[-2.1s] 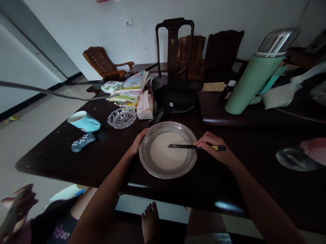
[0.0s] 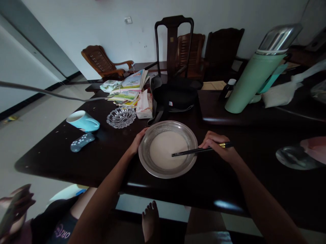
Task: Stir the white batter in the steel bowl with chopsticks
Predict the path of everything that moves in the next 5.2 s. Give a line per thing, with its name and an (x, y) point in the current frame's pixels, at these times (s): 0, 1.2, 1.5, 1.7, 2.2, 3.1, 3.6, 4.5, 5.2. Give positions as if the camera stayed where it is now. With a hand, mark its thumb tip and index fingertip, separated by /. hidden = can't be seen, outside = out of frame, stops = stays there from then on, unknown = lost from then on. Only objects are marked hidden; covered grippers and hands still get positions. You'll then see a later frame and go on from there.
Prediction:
pair of black chopsticks with gold bands: (202, 150) (194, 147) (197, 150) (196, 146) (197, 146) (193, 148) (194, 146) (193, 148) (205, 148)
right hand: (205, 141)/(202, 150) (196, 146)/(194, 148) (199, 144)/(197, 151) (198, 144)/(196, 148) (198, 143)/(196, 147) (196, 147)/(192, 149) (196, 145)/(194, 147) (196, 147)/(192, 149) (206, 139)/(204, 148)

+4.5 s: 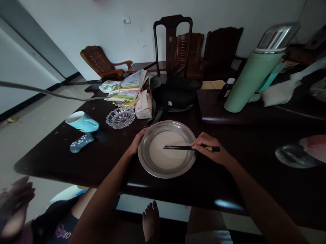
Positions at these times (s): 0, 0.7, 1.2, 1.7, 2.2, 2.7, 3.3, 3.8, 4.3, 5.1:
pair of black chopsticks with gold bands: (192, 148) (204, 148) (203, 149) (202, 150) (201, 150) (201, 149) (193, 149) (191, 149) (192, 148) (196, 150)
right hand: (195, 146)/(191, 149) (205, 138)/(203, 148) (205, 139)/(204, 149) (204, 139)/(203, 149) (204, 139)/(202, 150) (204, 138)/(202, 149) (196, 144)/(193, 149) (194, 145)/(192, 148) (195, 145)/(192, 148) (199, 142)/(196, 149)

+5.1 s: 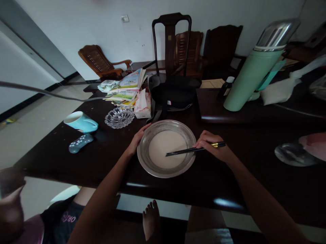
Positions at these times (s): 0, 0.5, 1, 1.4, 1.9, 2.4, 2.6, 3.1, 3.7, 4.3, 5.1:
pair of black chopsticks with gold bands: (196, 149) (194, 149) (191, 149) (195, 150) (192, 149) (191, 148) (199, 145) (202, 146) (193, 149) (190, 146) (195, 149)

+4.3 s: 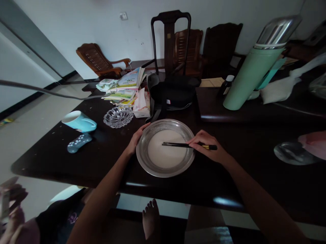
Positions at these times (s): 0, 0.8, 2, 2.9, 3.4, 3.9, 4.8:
pair of black chopsticks with gold bands: (190, 146) (194, 149) (199, 143) (199, 143) (200, 144) (201, 146) (203, 142)
right hand: (193, 144)/(191, 147) (197, 141)/(194, 148) (200, 138)/(198, 144) (199, 138)/(198, 145) (201, 137)/(199, 145) (202, 137)/(200, 146) (205, 135)/(202, 142)

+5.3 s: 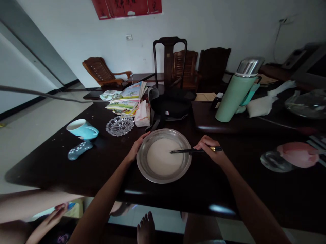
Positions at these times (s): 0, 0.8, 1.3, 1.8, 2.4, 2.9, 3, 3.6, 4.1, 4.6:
pair of black chopsticks with gold bands: (196, 150) (187, 152) (191, 150) (193, 151) (195, 155) (190, 155) (187, 153) (196, 152) (198, 153) (195, 155)
right hand: (199, 143)/(196, 151) (189, 152)/(188, 153) (192, 148)/(190, 151) (195, 147)/(192, 152) (197, 145)/(195, 154) (193, 149)/(191, 155) (189, 152)/(187, 154) (197, 145)/(195, 153) (198, 144)/(197, 153) (196, 146)/(195, 155)

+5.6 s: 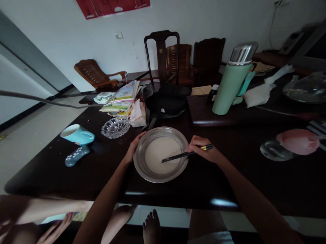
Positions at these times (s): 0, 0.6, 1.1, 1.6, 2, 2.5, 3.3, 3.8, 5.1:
right hand: (189, 147)/(188, 153) (186, 149)/(184, 151) (188, 147)/(187, 151) (189, 146)/(188, 150) (187, 148)/(186, 151) (189, 146)/(188, 151) (186, 149)/(185, 150) (190, 145)/(188, 150) (182, 152)/(187, 154)

